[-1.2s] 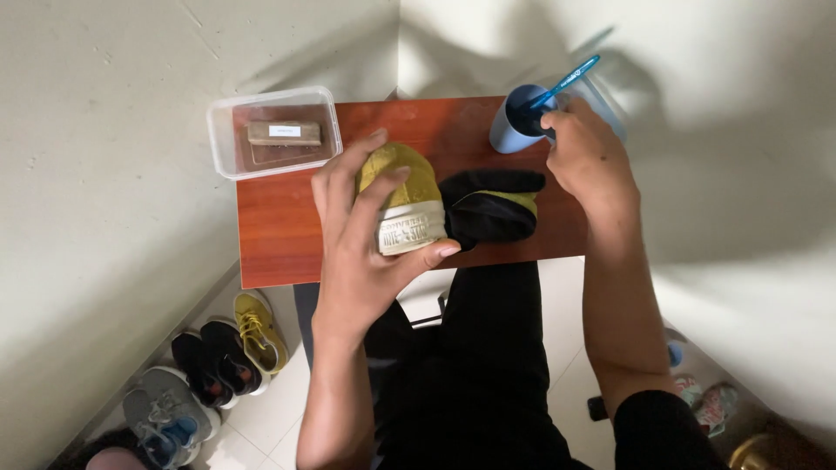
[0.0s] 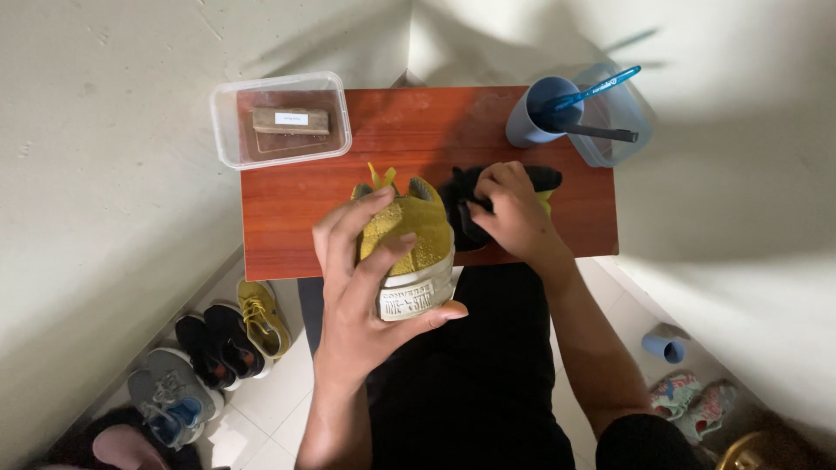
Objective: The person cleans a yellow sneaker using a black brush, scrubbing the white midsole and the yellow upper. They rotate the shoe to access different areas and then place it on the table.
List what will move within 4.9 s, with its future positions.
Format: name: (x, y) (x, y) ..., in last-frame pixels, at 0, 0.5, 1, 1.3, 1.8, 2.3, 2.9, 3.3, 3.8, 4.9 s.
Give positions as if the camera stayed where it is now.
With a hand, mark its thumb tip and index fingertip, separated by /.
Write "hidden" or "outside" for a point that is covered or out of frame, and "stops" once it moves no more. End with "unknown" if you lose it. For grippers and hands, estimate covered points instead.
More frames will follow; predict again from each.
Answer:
yellow sneaker with white sole: (406, 248) (416, 243) (431, 245) (433, 242) (406, 240) (415, 237) (443, 233) (463, 245) (457, 269) (413, 180)
black cloth with yellow edge: (494, 202) (486, 223) (490, 260) (487, 293) (484, 260) (492, 216) (534, 206) (548, 202) stops
left hand: (464, 315)/(415, 243) (468, 310)/(404, 226) (487, 319)/(430, 241) (486, 319)/(427, 245) (458, 307)/(388, 244) (469, 297)/(400, 242) (485, 303)/(425, 241) (507, 326)/(455, 255) (518, 376)/(513, 352) (427, 268)/(399, 200)
right hand: (468, 207)/(482, 203) (496, 227)/(498, 222) (492, 252)/(488, 244) (487, 273)/(486, 261) (500, 256)/(497, 249) (430, 254)/(440, 212) (491, 220)/(512, 192) (507, 216)/(525, 187) (501, 248)/(464, 222) (430, 218)/(441, 172)

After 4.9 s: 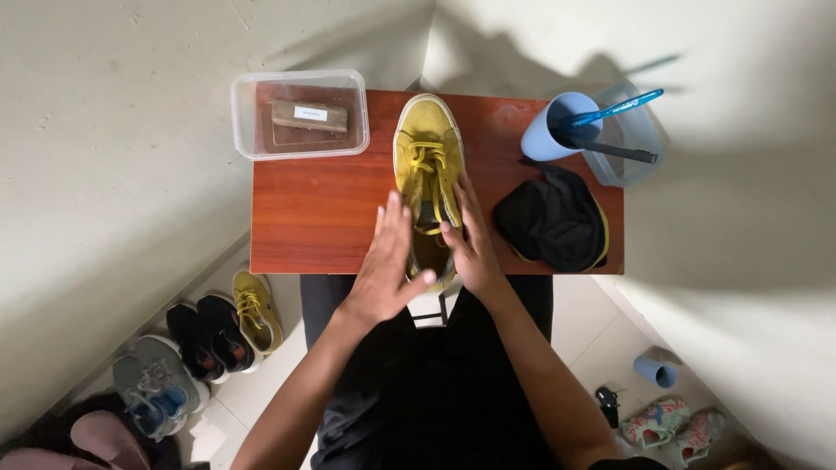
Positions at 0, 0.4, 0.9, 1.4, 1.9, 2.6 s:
left hand: (437, 276)/(413, 206) (436, 186)/(422, 151) (412, 167)/(404, 139) (423, 267)/(399, 227) (432, 248)/(410, 203) (432, 194)/(408, 157)
right hand: (442, 226)/(456, 181) (450, 191)/(453, 150) (452, 183)/(458, 143) (451, 277)/(460, 220) (448, 280)/(462, 221) (438, 213)/(447, 171)

